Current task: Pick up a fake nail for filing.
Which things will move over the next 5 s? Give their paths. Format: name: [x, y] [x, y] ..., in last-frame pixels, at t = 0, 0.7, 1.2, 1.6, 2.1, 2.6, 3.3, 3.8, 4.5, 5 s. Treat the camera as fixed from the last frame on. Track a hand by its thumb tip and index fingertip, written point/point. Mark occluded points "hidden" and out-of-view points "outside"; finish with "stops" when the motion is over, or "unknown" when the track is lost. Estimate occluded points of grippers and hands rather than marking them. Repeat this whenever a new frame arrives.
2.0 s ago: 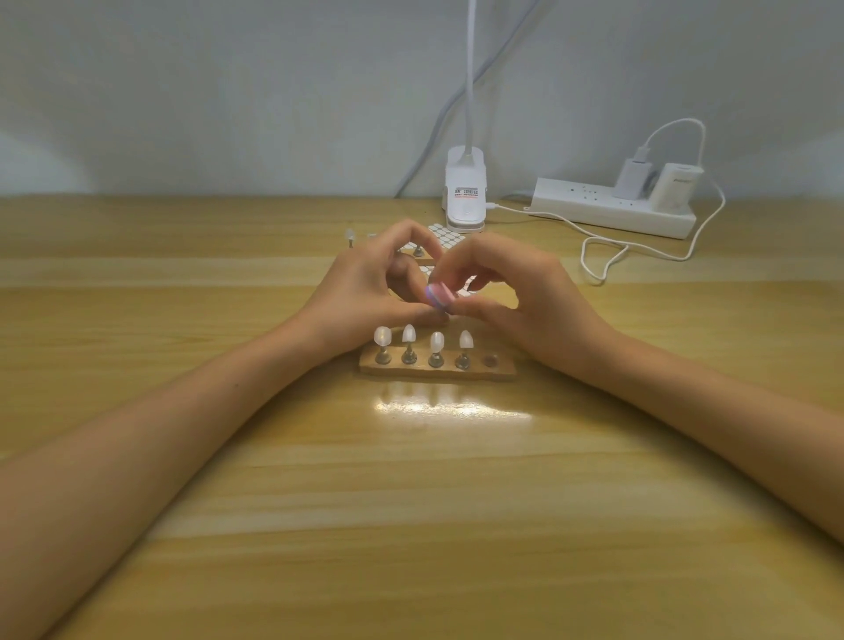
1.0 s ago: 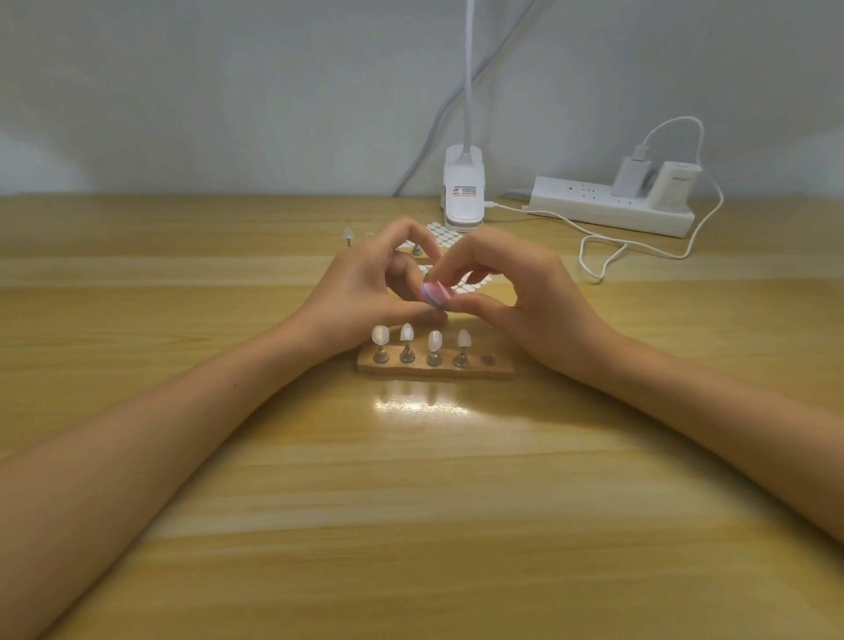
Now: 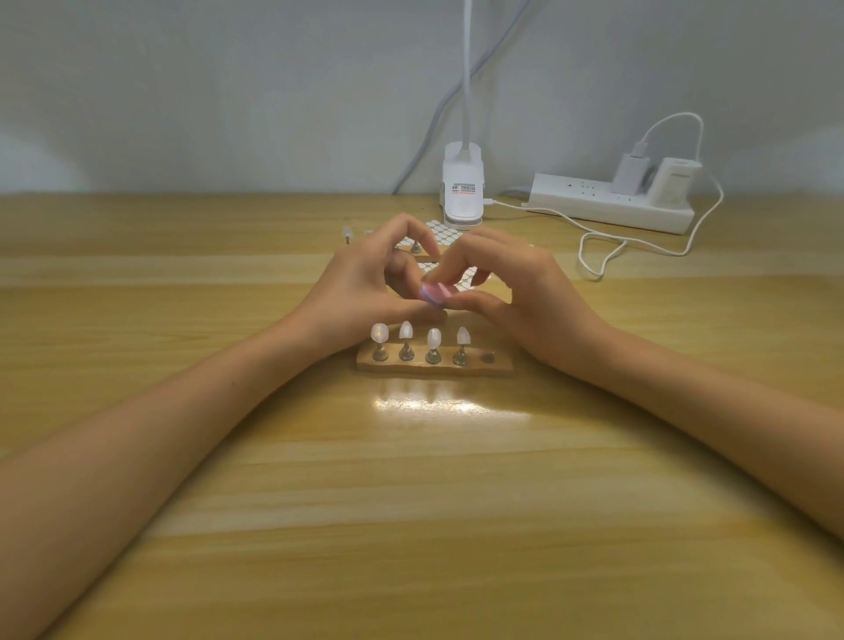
pink and purple nail buffer: [435, 293] [441, 288] [449, 282] [449, 287] [449, 281] [461, 268] [444, 289] [435, 296] [433, 296] [445, 290]
left hand: [448, 314]/[433, 261] [446, 313]/[433, 262] [445, 315]/[434, 264] [447, 314]/[434, 263] [443, 317]/[435, 264] [439, 315]/[440, 245] [448, 316]/[442, 257] [448, 316]/[442, 260] stops
right hand: [438, 292]/[447, 290] [442, 292]/[449, 291] [444, 290]/[453, 288] [443, 293]/[454, 290] [448, 282]/[459, 282] [455, 266]/[460, 260] [440, 289]/[446, 285] [440, 294]/[448, 291] [438, 298]/[444, 291] [440, 287]/[450, 281]

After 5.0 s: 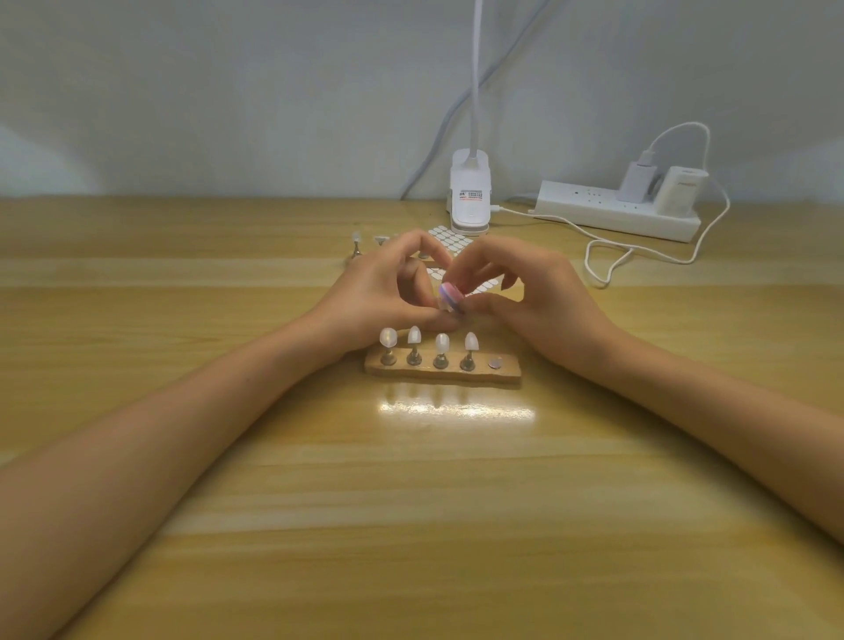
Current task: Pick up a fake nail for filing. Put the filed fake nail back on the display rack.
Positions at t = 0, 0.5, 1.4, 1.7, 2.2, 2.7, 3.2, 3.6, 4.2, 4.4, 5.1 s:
pink and purple nail buffer: [452, 297] [441, 298] [443, 299] [447, 296] [442, 305] [449, 294] [442, 304] [447, 298] [457, 295] [475, 283] [472, 276]
right hand: [447, 294]/[458, 288] [444, 296]/[452, 289] [445, 301]/[446, 297] [451, 300]/[448, 298] [453, 307]/[443, 301] [454, 302]/[447, 294] [449, 305]/[446, 298] [453, 304]/[454, 297] [461, 303]/[455, 297] [468, 287]/[471, 281] [471, 285]/[461, 268]

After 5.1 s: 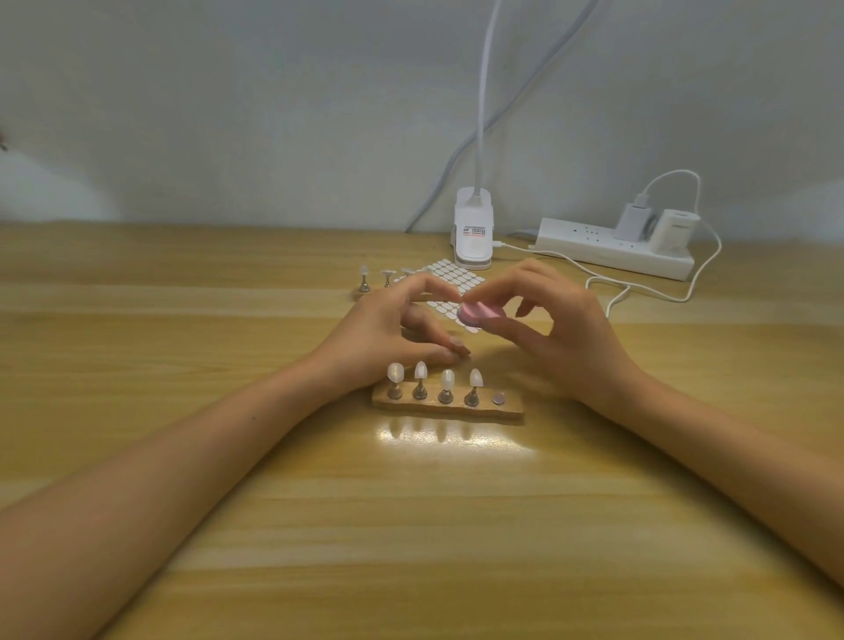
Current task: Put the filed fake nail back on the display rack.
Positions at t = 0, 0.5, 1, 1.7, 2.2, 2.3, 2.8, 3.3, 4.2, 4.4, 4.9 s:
pink and purple nail buffer: [477, 314] [464, 327] [474, 314] [489, 294] [500, 330] stops
wooden rack with white fake nails: [447, 401] [447, 401] [447, 401] [447, 401] [447, 401] [447, 401] [447, 401] [447, 401] [538, 401] [721, 366] [827, 328]
white fake nail on metal stand: [458, 346] [461, 350] [460, 348] [459, 347] [458, 355] [462, 357] [500, 375] [501, 363] [594, 404] hidden hidden
left hand: [460, 360]/[460, 302] [460, 359]/[456, 306] [452, 357]/[454, 310] [459, 361]/[454, 313] [454, 363]/[464, 301] [453, 362]/[465, 300] [444, 324]/[446, 287] [451, 330]/[453, 293] [445, 322]/[448, 288] [446, 321]/[447, 276] [452, 329]/[454, 284]
right hand: [476, 321]/[466, 304] [473, 331]/[456, 320] [457, 357]/[443, 357] [487, 303]/[476, 286] [459, 355]/[456, 342] [463, 354]/[460, 342] [513, 369]/[497, 339] [510, 360]/[507, 348] [583, 420]/[517, 332] [741, 409]/[701, 299] [775, 327]/outside

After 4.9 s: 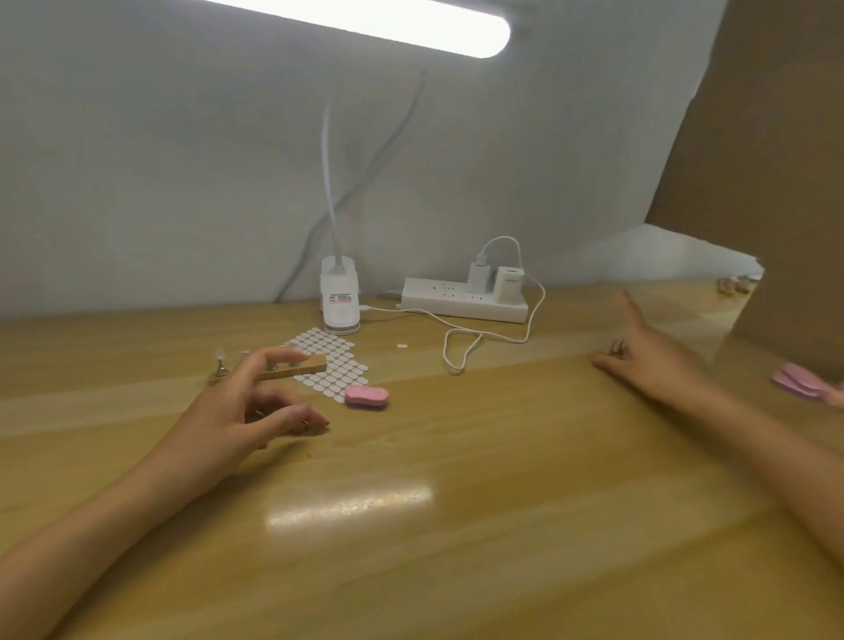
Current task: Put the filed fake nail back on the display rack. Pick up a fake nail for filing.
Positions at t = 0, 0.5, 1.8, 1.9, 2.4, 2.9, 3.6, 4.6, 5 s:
pink and purple nail buffer: [367, 396] [367, 396] [367, 396] [367, 396] [367, 396] [367, 396] [367, 396] [370, 384] [354, 380]
wooden rack with white fake nails: [617, 351] [626, 322] [640, 306] [642, 306] [642, 302] [722, 301] hidden hidden hidden
wooden rack with clear fake nails: [274, 371] [274, 371] [274, 371] [274, 371] [274, 371] [274, 371] [274, 371] [335, 451] [340, 457]
clear fake nail on metal stand: [220, 364] [220, 364] hidden hidden hidden hidden hidden [275, 449] [278, 453]
left hand: [310, 407]/[312, 359] [312, 413]/[302, 353] [496, 364]/[498, 374] [498, 364]/[498, 375] [490, 361]/[500, 364] [487, 361]/[500, 361] [281, 354]/[243, 281] [295, 477]/[294, 392] [294, 462]/[288, 392]
right hand: [587, 355]/[620, 284] [596, 335]/[646, 284] [578, 329]/[572, 282] [578, 329]/[571, 284] [587, 334]/[577, 290] [638, 308]/[662, 272] [455, 389]/[427, 344] [361, 378]/[348, 373] [356, 373]/[336, 362]

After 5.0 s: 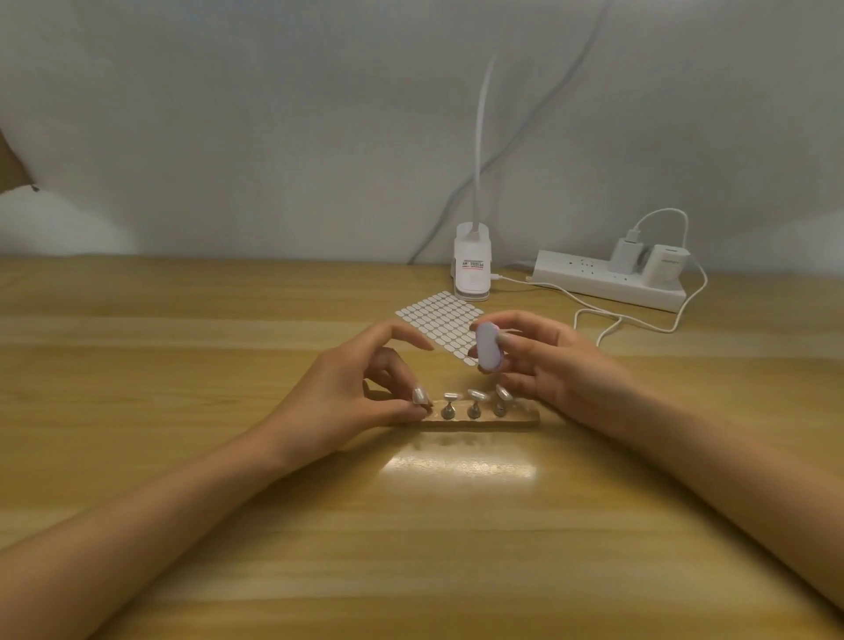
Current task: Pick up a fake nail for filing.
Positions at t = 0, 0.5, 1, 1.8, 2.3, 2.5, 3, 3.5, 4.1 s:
pink and purple nail buffer: [489, 346] [507, 363] [517, 374] [472, 366] [467, 372] [465, 374] [470, 363] [478, 357] [469, 366]
clear fake nail on metal stand: [421, 400] [418, 363] [450, 368] hidden hidden hidden hidden [462, 373] hidden
left hand: [431, 412]/[431, 347] [430, 369]/[431, 295] [450, 378]/[450, 317] [463, 380]/[454, 332] [464, 377]/[456, 332] [471, 375]/[460, 330] stops
right hand: [496, 339]/[476, 325] [479, 362]/[497, 356] [522, 364]/[496, 365] [476, 372]/[466, 356] [475, 377]/[462, 360] [476, 379]/[461, 360] [478, 369]/[460, 354] [483, 366]/[466, 348] [478, 369]/[460, 356]

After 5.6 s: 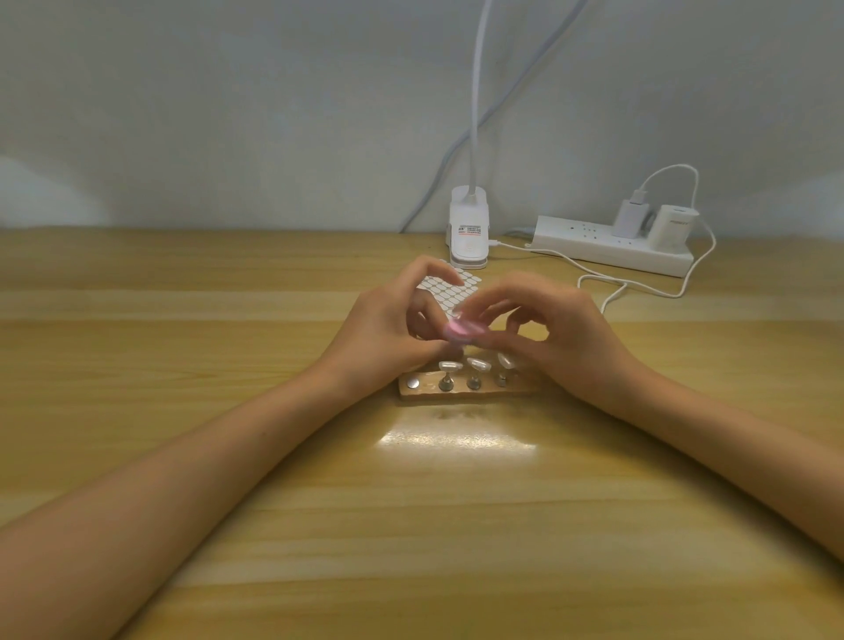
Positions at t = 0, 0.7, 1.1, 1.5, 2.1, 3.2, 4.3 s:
right hand: [470, 332]/[464, 311] [467, 336]/[469, 323] [466, 339]/[471, 330] [467, 340]/[473, 333] [465, 337]/[471, 332] [477, 330]/[469, 315] [471, 338]/[467, 324]

